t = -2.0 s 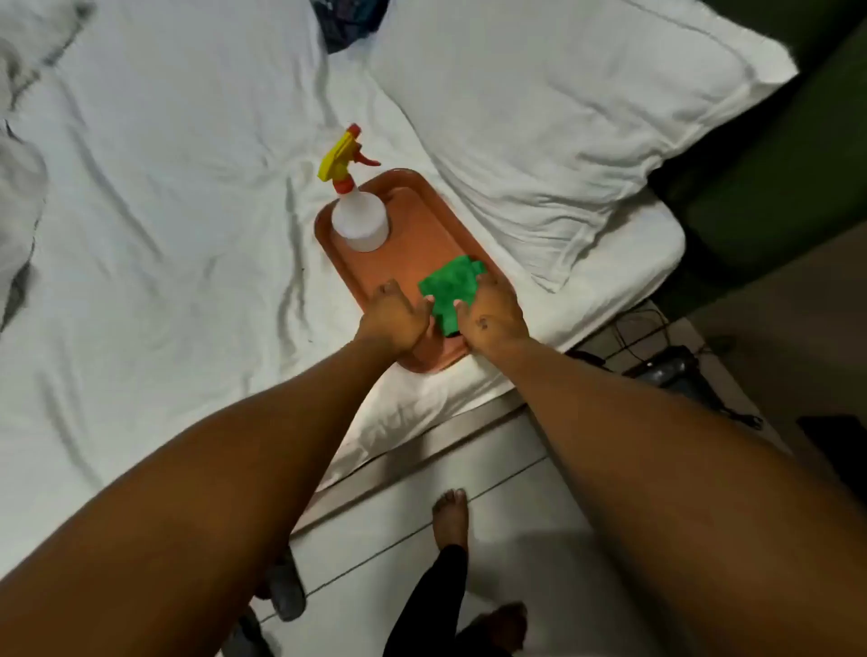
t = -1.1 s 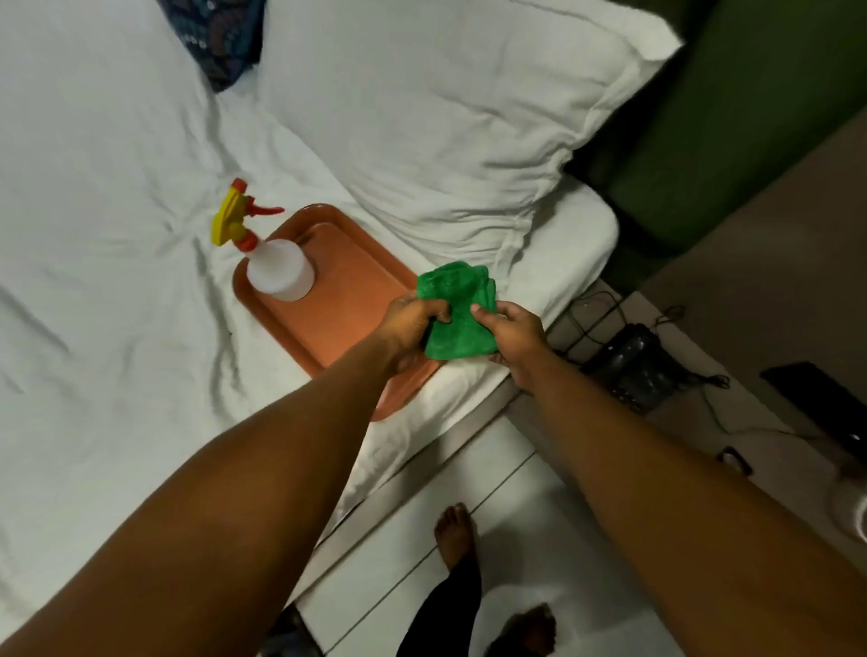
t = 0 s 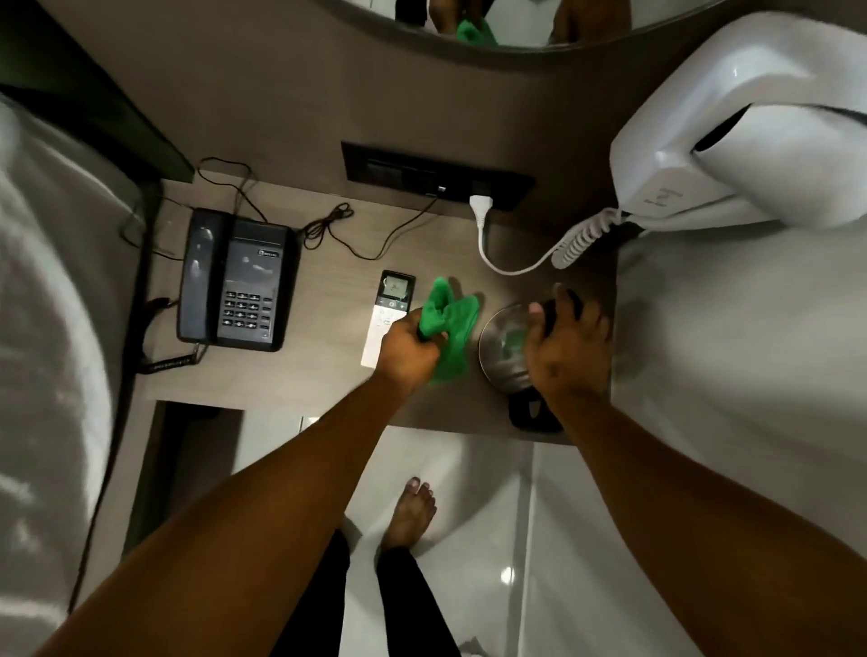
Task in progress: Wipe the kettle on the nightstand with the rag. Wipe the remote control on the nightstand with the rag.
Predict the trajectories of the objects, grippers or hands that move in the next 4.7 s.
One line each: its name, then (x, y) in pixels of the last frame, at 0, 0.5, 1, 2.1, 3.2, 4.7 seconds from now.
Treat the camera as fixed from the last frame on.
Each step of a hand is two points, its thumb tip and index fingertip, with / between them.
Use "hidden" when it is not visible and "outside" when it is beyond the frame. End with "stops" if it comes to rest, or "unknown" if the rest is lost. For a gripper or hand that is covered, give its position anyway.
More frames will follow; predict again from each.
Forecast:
green rag: (448, 326) (537, 298) (511, 329) (502, 344) (429, 368) (388, 265)
left hand: (440, 338)/(438, 319) (523, 292)/(532, 293) (507, 339)/(500, 314) (496, 347)/(491, 323) (415, 382)/(415, 355) (396, 362)/(364, 358)
right hand: (538, 310)/(562, 292) (546, 305)/(569, 293) (544, 307)/(567, 292) (549, 306)/(566, 294) (475, 325)/(506, 287) (389, 289)/(388, 277)

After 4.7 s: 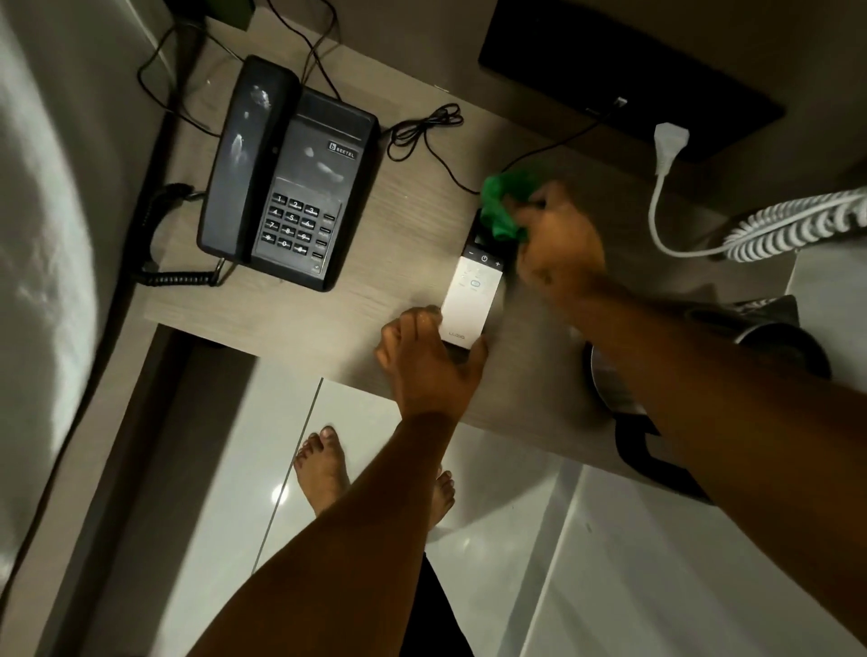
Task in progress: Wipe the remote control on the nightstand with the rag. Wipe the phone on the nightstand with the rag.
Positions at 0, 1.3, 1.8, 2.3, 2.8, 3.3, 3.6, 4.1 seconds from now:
green rag: (505, 205) (485, 288) (483, 279) (349, 105) (308, 209) (303, 222) (322, 100) (315, 185)
left hand: (481, 340)/(437, 326) (484, 339)/(439, 320) (366, 321)/(233, 277) (333, 275)/(193, 228) (323, 270)/(192, 224) (327, 270)/(200, 228) stops
right hand: (497, 240)/(499, 223) (465, 319)/(484, 302) (488, 310)/(483, 261) (370, 149)/(360, 93) (345, 258)/(301, 219) (342, 282)/(293, 248) (358, 144)/(321, 109) (296, 252)/(311, 184)

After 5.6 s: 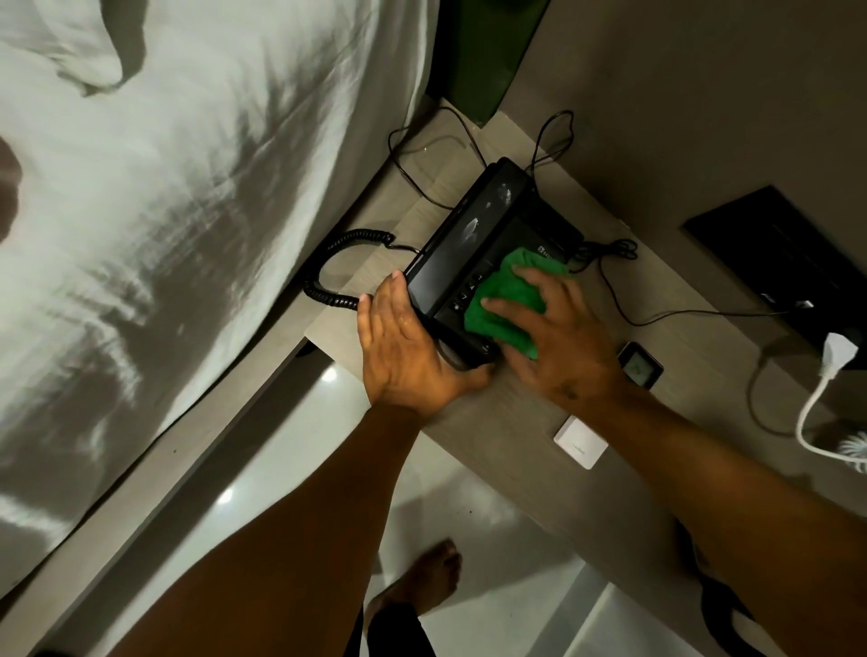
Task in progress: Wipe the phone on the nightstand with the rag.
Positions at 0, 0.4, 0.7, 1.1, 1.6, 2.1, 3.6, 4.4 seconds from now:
green rag: (509, 299) (499, 305) (547, 268) (547, 267) (465, 224) (456, 270) (523, 265) (502, 364)
left hand: (494, 358)/(391, 272) (493, 357)/(390, 272) (492, 348)/(387, 270) (439, 305)/(396, 273) (438, 308)/(397, 276) (435, 312)/(403, 276) (441, 306)/(398, 276) (480, 299)/(470, 289)
right hand: (505, 334)/(496, 290) (503, 333)/(498, 289) (520, 294)/(534, 252) (532, 285)/(543, 246) (449, 271)/(455, 220) (464, 328)/(425, 283) (515, 308)/(509, 267) (499, 401)/(537, 306)

